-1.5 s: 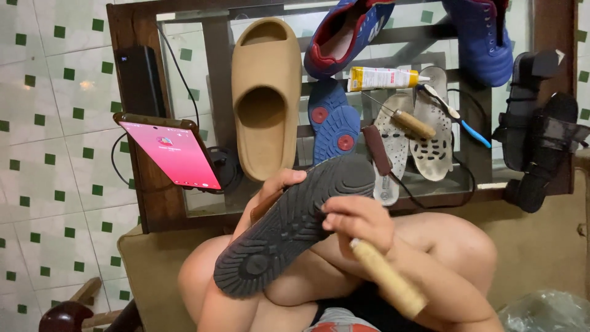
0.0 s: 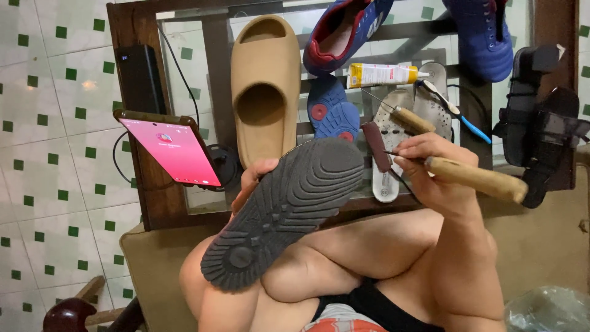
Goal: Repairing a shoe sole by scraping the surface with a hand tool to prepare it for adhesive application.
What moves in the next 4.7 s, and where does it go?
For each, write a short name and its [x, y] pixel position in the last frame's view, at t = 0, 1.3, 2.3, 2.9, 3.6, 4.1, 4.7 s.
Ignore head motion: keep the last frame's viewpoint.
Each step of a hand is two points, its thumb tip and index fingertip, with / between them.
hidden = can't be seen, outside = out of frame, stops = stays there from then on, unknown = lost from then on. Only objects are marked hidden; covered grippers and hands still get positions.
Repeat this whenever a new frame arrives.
sandal with black grooved sole: [284, 212] [287, 220] stops
wooden-handled scraping tool: [458, 173] [392, 229] [400, 224] [421, 203] [418, 191] [403, 217] [414, 181]
left hand: [284, 194]/[289, 168] [296, 204]/[301, 178] [304, 216]/[307, 179] [301, 210]/[304, 177] [302, 214]/[306, 179] [296, 194]/[301, 164] [306, 211]/[308, 181]
right hand: [395, 156]/[399, 157] [335, 191]/[341, 194] [338, 197]/[341, 203] [357, 181]/[366, 184] [346, 178]/[358, 182] [336, 201]/[347, 204] [348, 166]/[353, 175]

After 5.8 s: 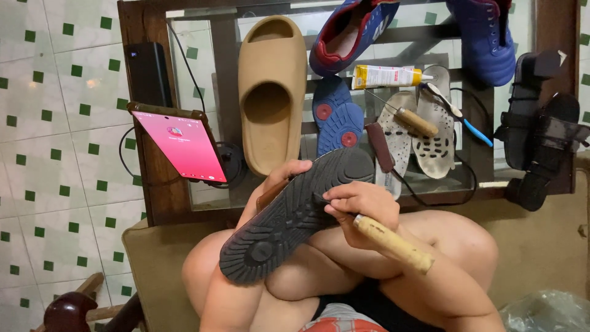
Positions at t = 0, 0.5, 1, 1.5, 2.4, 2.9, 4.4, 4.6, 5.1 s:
sandal with black grooved sole: [293, 214] [288, 209] [285, 211] [291, 211] [290, 208] [279, 211] [313, 231] [308, 225] [300, 224]
wooden-handled scraping tool: [379, 235] [399, 223] [452, 171] [390, 222] [399, 231] [444, 161] [436, 174] [461, 178] [406, 213]
left hand: [290, 198]/[301, 163] [258, 214]/[295, 161] [297, 182]/[295, 160] [295, 173]/[293, 150] [298, 192]/[301, 162] [289, 169]/[291, 153] [320, 225]/[330, 191] [315, 217]/[321, 182] [297, 184]/[305, 160]
right hand: [324, 206]/[332, 207] [358, 206]/[349, 212] [395, 154]/[404, 157] [331, 200]/[337, 200] [357, 221]/[352, 215] [407, 151]/[413, 157] [390, 140]/[390, 151] [388, 158]/[400, 164] [347, 205]/[357, 209]

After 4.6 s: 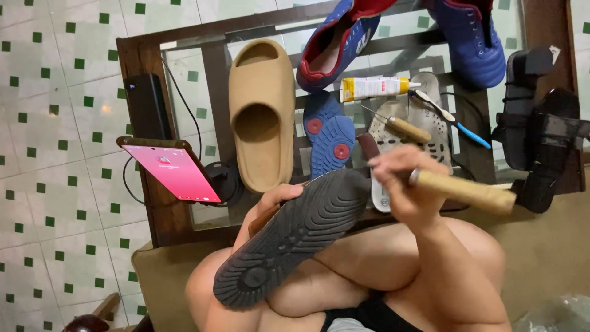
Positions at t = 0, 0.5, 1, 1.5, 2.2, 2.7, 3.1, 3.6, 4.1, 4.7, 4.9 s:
sandal with black grooved sole: [291, 238] [289, 237] [289, 236] [289, 237] [286, 237] [284, 229] [285, 229] [277, 228] [281, 228] stops
wooden-handled scraping tool: [442, 184] [388, 222] [422, 181] [399, 219] [367, 246] [369, 257] [389, 243] [435, 177] [399, 217] [390, 215] [400, 200]
left hand: [297, 230]/[302, 196] [285, 198]/[292, 175] [285, 188]/[291, 163] [285, 201]/[290, 172] [282, 215]/[292, 181] [269, 215]/[278, 177] [275, 208]/[284, 175] [274, 209]/[280, 177] [273, 206]/[279, 176] [265, 205]/[272, 180] [278, 202]/[277, 174]
right hand: [371, 168]/[382, 173] [330, 216]/[341, 220] [362, 165]/[371, 167] [341, 193]/[348, 197] [337, 198]/[337, 203] [321, 219]/[325, 225] [345, 221]/[341, 225] [392, 159]/[399, 171] [335, 207]/[343, 207] [331, 201]/[339, 203] [337, 190]/[347, 193]

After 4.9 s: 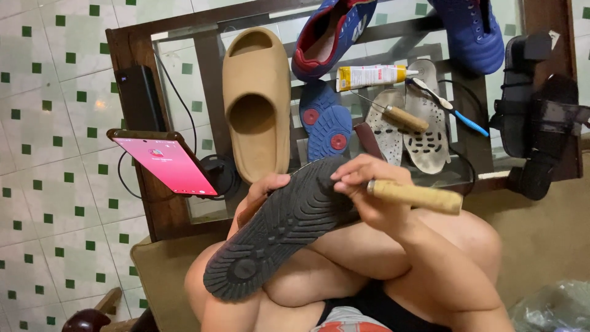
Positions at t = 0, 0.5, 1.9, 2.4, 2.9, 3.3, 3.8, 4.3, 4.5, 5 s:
wooden-handled scraping tool: [398, 193] [434, 180] [386, 224] [369, 242] [376, 240] [400, 221] [447, 202] [397, 218] [394, 216] [399, 186]
left hand: [274, 197]/[272, 168] [276, 195]/[279, 166] [275, 223]/[283, 186] [288, 216]/[297, 180] [275, 216]/[285, 179] [283, 209]/[281, 180] [277, 186]/[277, 161] [258, 189]/[258, 173] stops
right hand: [333, 184]/[343, 187] [364, 163]/[378, 168] [332, 194]/[335, 204] [333, 195]/[336, 201] [322, 212]/[328, 216] [381, 216]/[352, 212] [372, 184]/[381, 188] [331, 199]/[341, 205] [328, 199]/[340, 204] [339, 172]/[349, 177]

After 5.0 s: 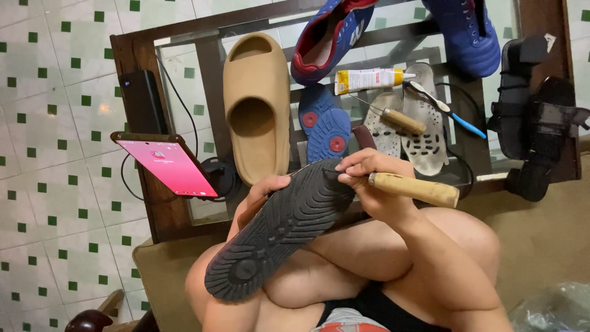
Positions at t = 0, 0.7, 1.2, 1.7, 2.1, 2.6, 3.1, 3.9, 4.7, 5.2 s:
sandal with black grooved sole: [280, 229] [276, 230] [273, 229] [272, 236] [272, 235] [274, 236] [272, 236] [273, 234] [267, 231] [279, 222]
wooden-handled scraping tool: [395, 184] [377, 227] [405, 201] [408, 206] [389, 197] [411, 192] [375, 236] [376, 230] [415, 165] [432, 135]
left hand: [256, 191]/[259, 175] [274, 207]/[279, 179] [280, 208]/[278, 173] [278, 210]/[281, 178] [274, 212]/[280, 184] [267, 209]/[274, 187] [275, 213]/[278, 185] [277, 216]/[278, 181] [225, 229]/[211, 223] [281, 208]/[281, 173]
right hand: [337, 172]/[346, 176] [326, 199]/[334, 204] [369, 185]/[367, 200] [340, 197]/[352, 198] [328, 194]/[340, 195] [347, 172]/[360, 179] [326, 200]/[331, 204] [324, 198]/[330, 205] [375, 151]/[380, 157] [386, 129]/[384, 135]

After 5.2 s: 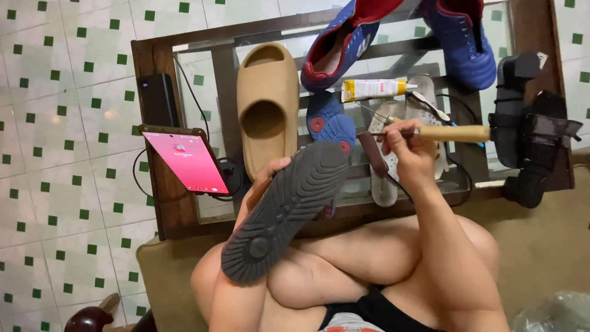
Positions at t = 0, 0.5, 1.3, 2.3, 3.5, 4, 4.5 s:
sandal with black grooved sole: [287, 211] [292, 228] [303, 331] [313, 301] [308, 238] [309, 246] [304, 251]
wooden-handled scraping tool: [433, 134] [420, 146] outside outside [372, 247] [418, 227] [361, 248]
left hand: [290, 197]/[290, 165] [295, 202]/[299, 174] [317, 303]/[329, 276] [329, 256]/[328, 228] [324, 185]/[334, 186] [327, 208]/[327, 188] [312, 201]/[312, 217]
right hand: [390, 128]/[388, 134] [387, 146]/[378, 155] [386, 324]/[378, 312] outside [314, 237]/[324, 239] [349, 205]/[360, 213] [308, 245]/[320, 247]

